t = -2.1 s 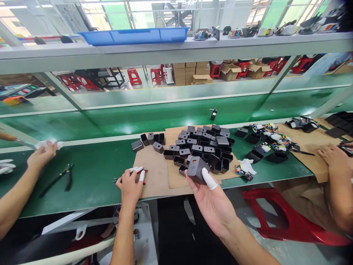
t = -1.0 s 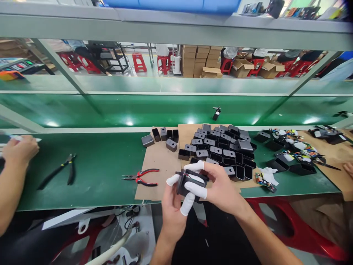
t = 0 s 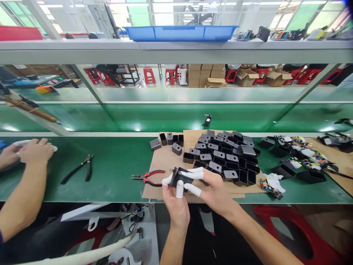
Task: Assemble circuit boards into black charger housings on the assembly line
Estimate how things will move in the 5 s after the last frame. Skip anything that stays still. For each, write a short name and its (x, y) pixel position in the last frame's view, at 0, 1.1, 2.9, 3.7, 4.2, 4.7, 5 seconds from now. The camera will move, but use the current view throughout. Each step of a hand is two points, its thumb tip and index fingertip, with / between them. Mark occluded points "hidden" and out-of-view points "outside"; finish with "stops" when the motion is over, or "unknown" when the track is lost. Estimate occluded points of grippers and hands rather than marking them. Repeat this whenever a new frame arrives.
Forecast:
black charger with circuit board and plug cap: (183, 180) (192, 119) (211, 119) stops
black charger housing: hidden hidden (268, 226) (295, 200) (292, 207) (270, 212) (255, 219)
circuit board with white pad and plug cap: (271, 189) hidden (277, 183) (310, 207) (303, 209) (283, 212) (268, 219)
left hand: (180, 180)/(174, 176) (185, 166)/(183, 165) (278, 240)/(264, 216) (311, 199)/(294, 192) (326, 217)/(301, 207) (290, 212)/(281, 214) (270, 216)/(268, 219)
right hand: (188, 189)/(185, 176) (190, 118)/(193, 116) (275, 184)/(283, 186) (322, 216)/(323, 198) (319, 216)/(318, 209) (294, 210)/(289, 203) (272, 208)/(264, 190)

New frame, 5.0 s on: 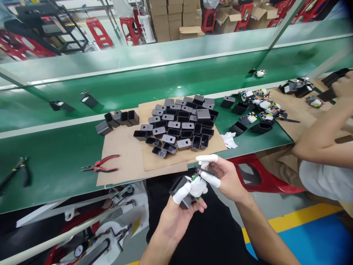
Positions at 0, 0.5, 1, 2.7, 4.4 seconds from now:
black charger housing: (180, 191) (156, 199) (163, 198) (168, 215) hidden
circuit board with white pad and plug cap: (197, 185) (175, 183) (185, 187) (199, 217) hidden
left hand: (190, 186)/(197, 185) (176, 193)/(172, 186) (184, 195)/(176, 187) (146, 237)/(173, 200) unknown
right hand: (199, 176)/(197, 159) (185, 184)/(184, 168) (190, 204)/(192, 178) outside/(192, 193) (177, 259)/(168, 189)

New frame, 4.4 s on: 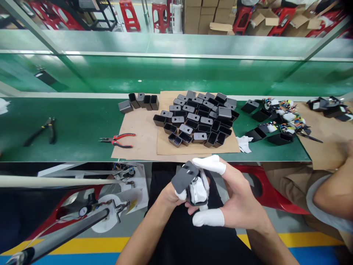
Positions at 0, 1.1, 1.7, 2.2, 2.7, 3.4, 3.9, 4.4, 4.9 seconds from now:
black charger housing: hidden (190, 157) (177, 159) (144, 147) (140, 143) (139, 139) (146, 139) (144, 139) (139, 144)
right hand: (194, 228)/(197, 164) (197, 150)/(191, 147) (184, 154)/(179, 150) (148, 154)/(146, 144) (141, 149)/(135, 145) (137, 146)/(131, 139) (141, 148)/(140, 142) (143, 144)/(141, 139) (142, 147)/(137, 144)

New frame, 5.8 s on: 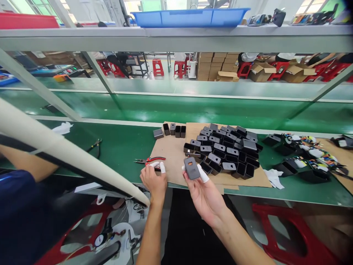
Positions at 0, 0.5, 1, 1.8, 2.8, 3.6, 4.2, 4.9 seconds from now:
black charger housing: (192, 168) (178, 165) (178, 167) (185, 166) (177, 169) (177, 167) (187, 166) (213, 155)
right hand: (195, 165)/(189, 163) (182, 170)/(177, 164) (180, 171)/(176, 168) (193, 165)/(191, 160) (180, 173)/(177, 168) (179, 172)/(176, 165) (195, 165)/(191, 162) (223, 158)/(216, 156)

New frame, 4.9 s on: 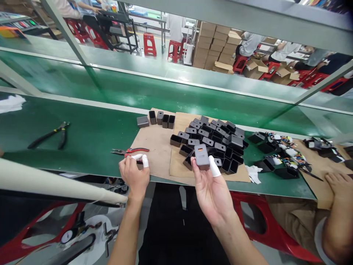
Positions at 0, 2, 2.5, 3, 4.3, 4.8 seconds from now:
black charger housing: (202, 155) (249, 91) stops
black charger housing: hidden hidden hidden hidden (278, 210) (263, 209)
circuit board with white pad and plug cap: hidden (276, 158) (279, 155) (281, 152) (293, 199) (280, 192)

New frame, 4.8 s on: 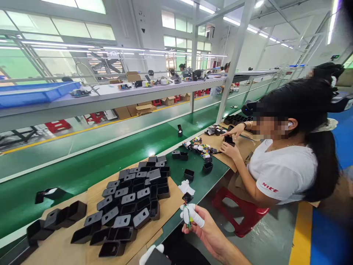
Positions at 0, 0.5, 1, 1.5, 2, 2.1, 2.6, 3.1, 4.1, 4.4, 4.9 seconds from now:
black charger housing: (170, 260) outside outside outside outside outside outside outside outside outside outside
circuit board with white pad and plug cap: (189, 212) (178, 240) (182, 257) outside outside outside outside outside outside outside hidden
right hand: (191, 213)/(185, 209) (184, 258)/(178, 226) outside/(179, 228) outside/(151, 260) outside outside outside outside outside outside outside/(140, 255)

